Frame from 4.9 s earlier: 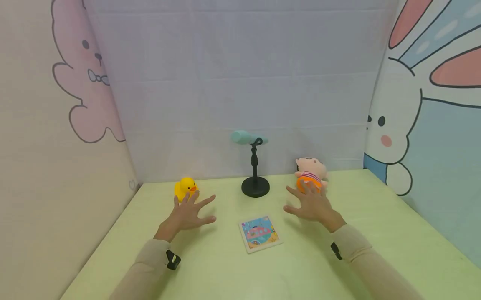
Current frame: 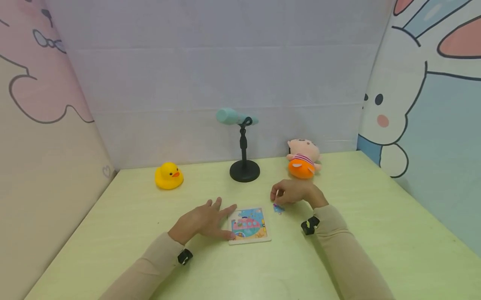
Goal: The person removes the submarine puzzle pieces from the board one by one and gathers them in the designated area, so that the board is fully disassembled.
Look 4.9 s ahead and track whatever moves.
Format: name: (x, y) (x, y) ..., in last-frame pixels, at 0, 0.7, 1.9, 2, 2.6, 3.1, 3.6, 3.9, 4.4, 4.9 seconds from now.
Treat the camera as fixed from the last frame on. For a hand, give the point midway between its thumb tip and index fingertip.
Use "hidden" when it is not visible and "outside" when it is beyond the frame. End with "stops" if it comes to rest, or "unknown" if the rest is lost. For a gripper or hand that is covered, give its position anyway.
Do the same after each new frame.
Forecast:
blue edge puzzle piece: (247, 214) (247, 214) (245, 213) (246, 212) (253, 205) (270, 197) (285, 200) (289, 203) (294, 204) (295, 206)
right hand: (274, 203) (249, 212) (242, 218) (242, 216) (252, 205) (270, 196) (281, 198) (284, 201) (289, 203) (290, 202)

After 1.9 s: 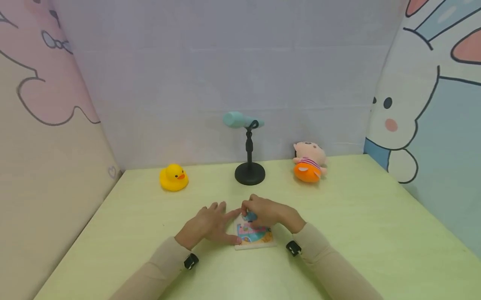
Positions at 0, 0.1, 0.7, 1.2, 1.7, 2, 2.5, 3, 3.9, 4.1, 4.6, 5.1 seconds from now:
blue edge puzzle piece: (251, 217) (252, 216) (259, 209) (276, 202) (292, 205) (295, 208) (300, 209) (301, 211) hidden hidden hidden (302, 208)
right hand: (247, 222) (248, 220) (258, 209) (276, 201) (287, 203) (290, 206) (295, 207) (296, 206) (261, 219) (262, 221) (263, 216) (267, 204)

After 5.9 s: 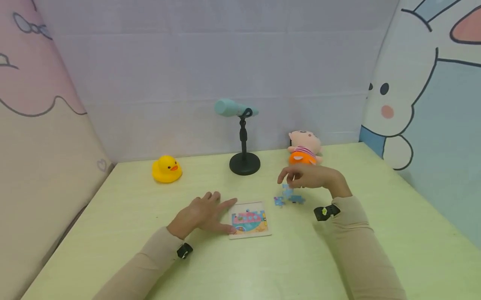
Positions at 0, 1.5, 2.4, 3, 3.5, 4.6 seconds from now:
light blue corner puzzle piece: (288, 192) (313, 196) stops
right hand: (283, 185) (308, 191) (283, 188) (256, 203) (242, 217) (242, 208)

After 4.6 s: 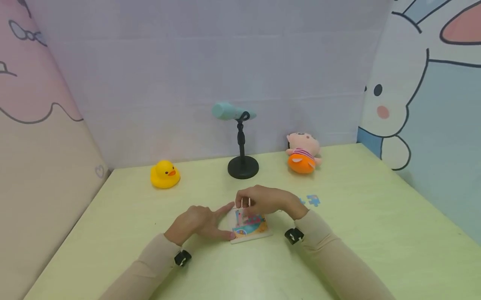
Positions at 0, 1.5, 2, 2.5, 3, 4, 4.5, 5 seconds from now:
pink and blue edge puzzle piece: (241, 215) (282, 218) stops
pink center puzzle piece: (251, 222) (251, 222) (251, 222) (251, 222) (248, 221) (251, 215) (258, 212) (280, 206)
right hand: (241, 212) (283, 215) (272, 206) (252, 214) (249, 218) (250, 211) (261, 203) (281, 199)

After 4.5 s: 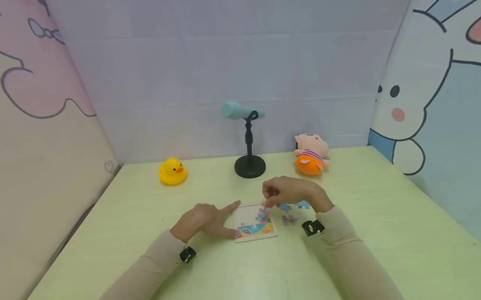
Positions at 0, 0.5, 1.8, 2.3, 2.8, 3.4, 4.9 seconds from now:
pink center puzzle piece: (264, 212) (286, 207) (307, 217) stops
right hand: (267, 203) (287, 200) (303, 209) (300, 207) (284, 207) (265, 215) (268, 209)

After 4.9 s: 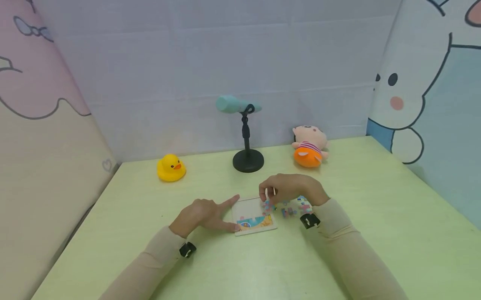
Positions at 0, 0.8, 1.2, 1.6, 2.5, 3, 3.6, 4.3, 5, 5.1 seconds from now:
blue and pink puzzle piece with dark spot: (268, 206) (301, 196) (306, 198) (316, 203) (323, 208) stops
right hand: (266, 204) (297, 194) (305, 194) (313, 199) (319, 201) (305, 197) (287, 198) (263, 203) (245, 222) (245, 223)

